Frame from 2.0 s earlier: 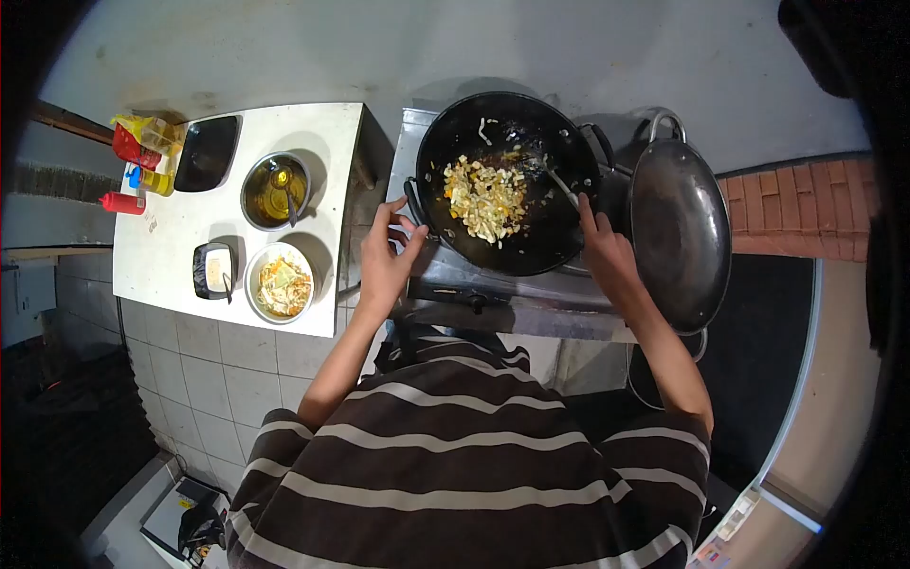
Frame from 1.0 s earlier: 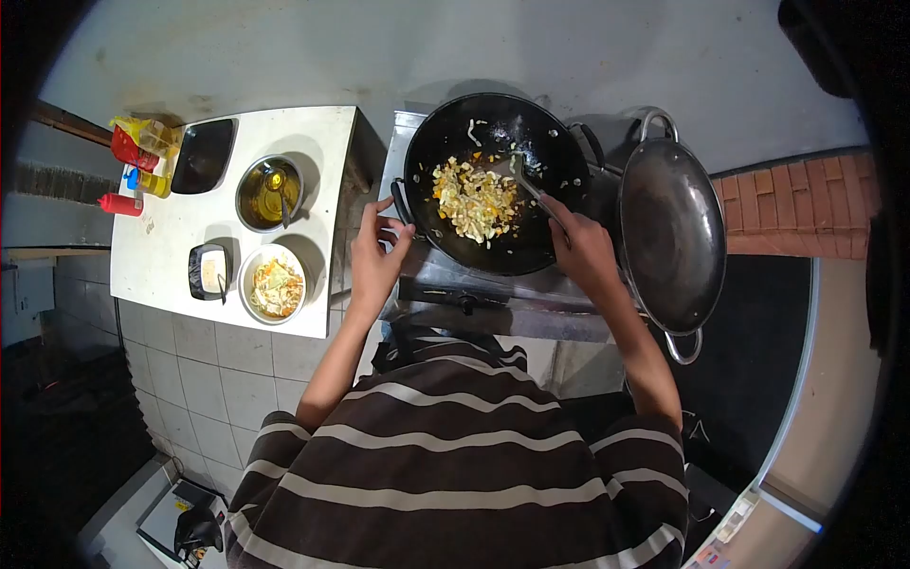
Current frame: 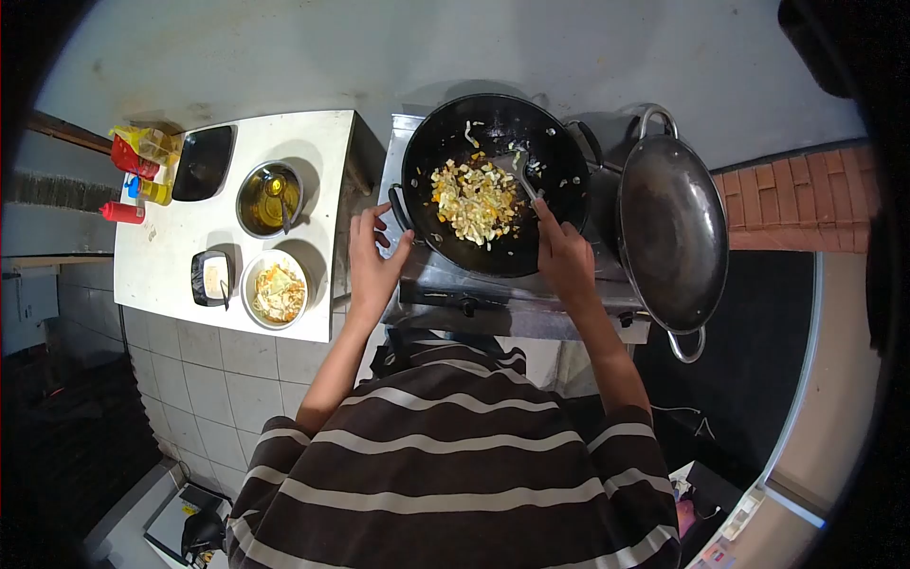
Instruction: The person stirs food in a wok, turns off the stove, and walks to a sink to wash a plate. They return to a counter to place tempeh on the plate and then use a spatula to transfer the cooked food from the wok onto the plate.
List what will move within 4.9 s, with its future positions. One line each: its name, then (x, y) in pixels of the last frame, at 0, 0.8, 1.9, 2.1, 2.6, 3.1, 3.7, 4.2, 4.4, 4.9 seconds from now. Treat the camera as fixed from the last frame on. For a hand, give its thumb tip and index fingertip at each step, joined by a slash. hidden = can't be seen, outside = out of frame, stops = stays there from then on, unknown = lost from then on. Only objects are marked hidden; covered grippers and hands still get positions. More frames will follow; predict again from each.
metal slotted spatula: (529, 189) (527, 190) (540, 146) (503, 162) (500, 175) (514, 177) (533, 141) (494, 110) (483, 159) (481, 163)
left hand: (410, 234)/(390, 208) (409, 236)/(389, 209) (411, 236)/(391, 209) (411, 236)/(389, 209) (413, 237)/(391, 210) (415, 231)/(392, 206) (430, 251)/(397, 201) (420, 246)/(390, 200) stops
right hand: (544, 230)/(540, 201) (541, 229)/(538, 202) (577, 136)/(567, 136) (545, 151)/(533, 155) (534, 157)/(515, 153) (558, 167)/(551, 170) (556, 121)/(564, 122) (520, 95)/(520, 93) (508, 135)/(505, 131) (516, 143)/(514, 140)

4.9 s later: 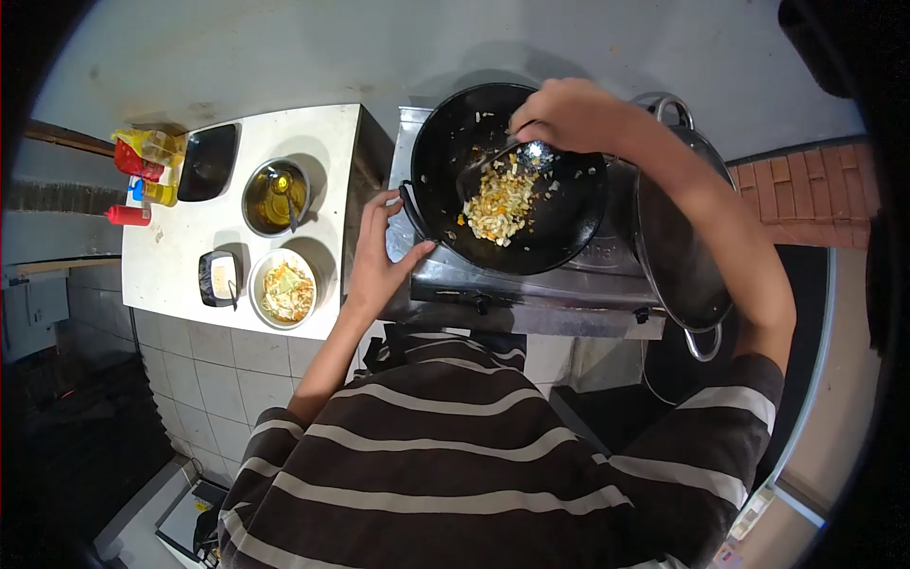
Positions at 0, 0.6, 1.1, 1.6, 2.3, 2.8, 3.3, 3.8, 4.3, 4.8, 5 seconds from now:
metal slotted spatula: (493, 156) (540, 188) (535, 244) (519, 228) (533, 152) (505, 126) (567, 138) (553, 192) (525, 217) (543, 205) (596, 174)
left hand: (430, 244)/(400, 198) (414, 235)/(397, 202) stops
right hand: (530, 135)/(528, 132) (576, 213)/(578, 204) (565, 319)/(561, 277) (547, 301)/(545, 252) (583, 160)/(576, 144) (551, 115)/(530, 102) (613, 130)/(607, 117) (595, 229)/(583, 200) (564, 280)/(554, 240) (590, 268)/(581, 223) (629, 175)/(633, 172)

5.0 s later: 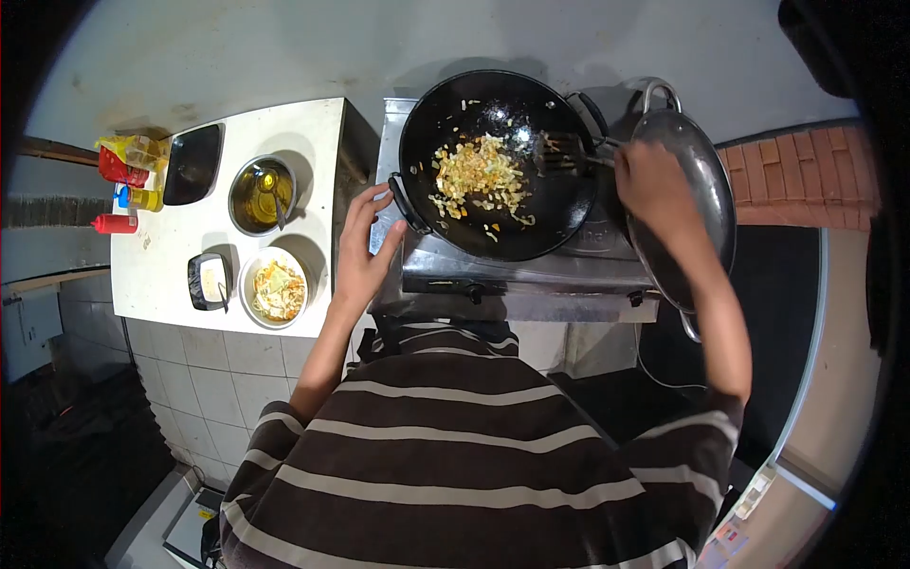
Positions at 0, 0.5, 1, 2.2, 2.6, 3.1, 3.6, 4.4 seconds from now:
metal slotted spatula: (586, 158) (541, 100) (473, 119) (518, 211) (529, 221) (539, 235) stops
left hand: (405, 224)/(393, 196) (399, 232)/(391, 202) (398, 231)/(391, 202) (403, 236)/(394, 205) (448, 299)/(426, 294) (487, 302)/(472, 299) (615, 448)/(642, 413) (508, 554)/(549, 517)
right hand: (620, 157)/(624, 155) (582, 95)/(581, 85) (498, 103)/(485, 93) (552, 273)/(548, 237) (557, 283)/(564, 254) (637, 370)/(641, 372) (586, 373)/(568, 349) (536, 505)/(537, 477)

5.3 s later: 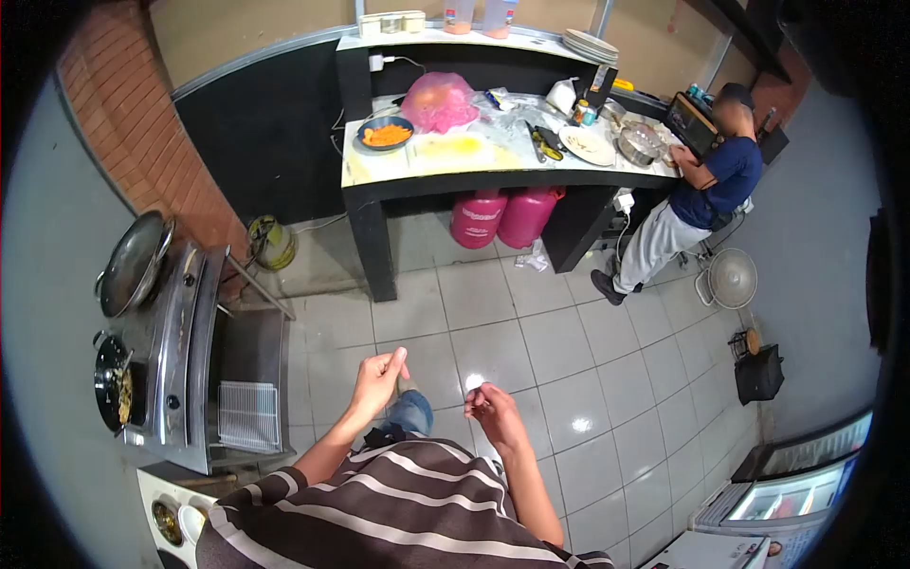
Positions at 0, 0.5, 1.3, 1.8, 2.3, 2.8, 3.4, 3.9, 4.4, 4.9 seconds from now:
left hand: (401, 354)/(405, 372) (423, 206)/(457, 209) (322, 249)/(332, 252) (385, 212)/(387, 215) (488, 148)/(491, 154) (498, 116)/(502, 119) (496, 110)/(498, 114) (523, 116)/(526, 119) (529, 116)/(531, 118) (530, 109)/(532, 112)
right hand: (487, 386)/(476, 397) (412, 240)/(413, 209) (338, 252)/(339, 258) (390, 203)/(390, 211) (524, 167)/(521, 174) (579, 76)/(575, 77) (616, 52)/(624, 60) (610, 51)/(616, 59) (614, 49)/(616, 54) (622, 34)/(621, 36)

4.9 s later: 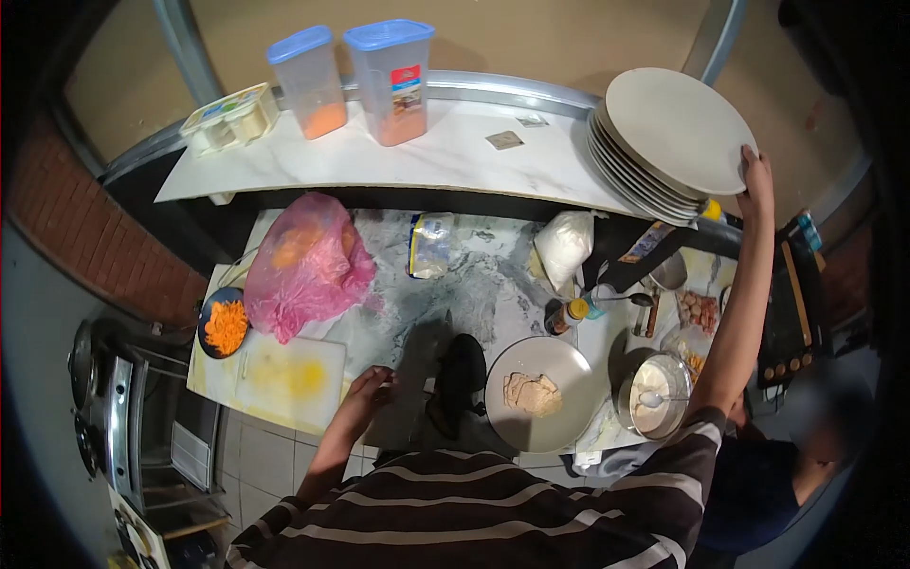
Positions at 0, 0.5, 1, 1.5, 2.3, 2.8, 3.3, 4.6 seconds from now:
large white plate: (681, 131) (399, 324) outside outside hidden hidden hidden hidden
left hand: (383, 375)/(393, 376) (255, 472)/(294, 416) outside outside unknown
right hand: (745, 143)/(739, 145) (507, 318)/(498, 282) outside outside unknown

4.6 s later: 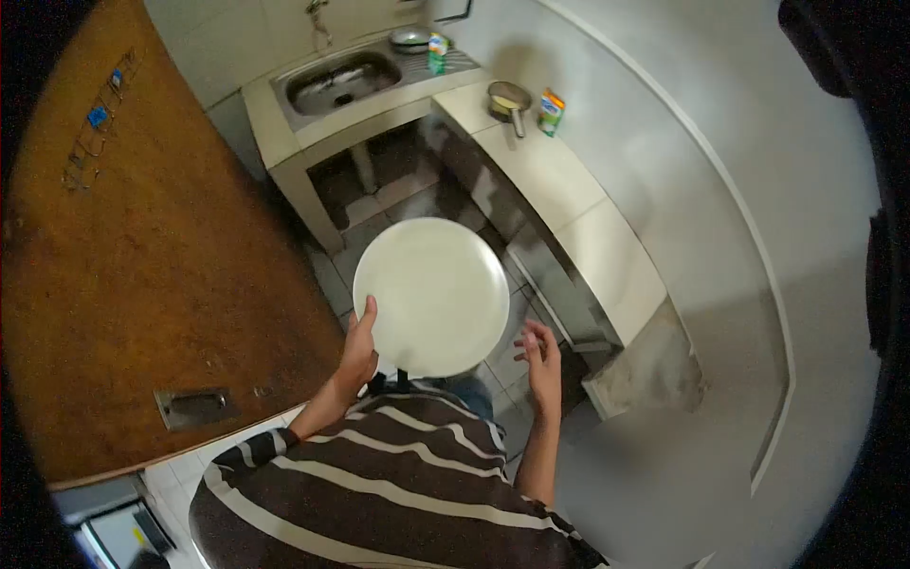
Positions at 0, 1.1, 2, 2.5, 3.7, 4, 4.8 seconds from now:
large white plate: (431, 297) (315, 85) (331, 72) (339, 81) (340, 75) (340, 77) (331, 73)
left hand: (366, 304)/(378, 301) (287, 90)/(293, 101) (300, 74)/(312, 89) (309, 85)/(317, 97) (313, 78)/(321, 88) (312, 82)/(319, 93) (306, 69)/(305, 85)
right hand: (529, 333)/(527, 324) (326, 11)/(327, 12) (329, 73)/(320, 66) (314, 77)/(304, 71) (332, 79)/(327, 74) (329, 76)/(325, 70) (349, 60)/(348, 71)

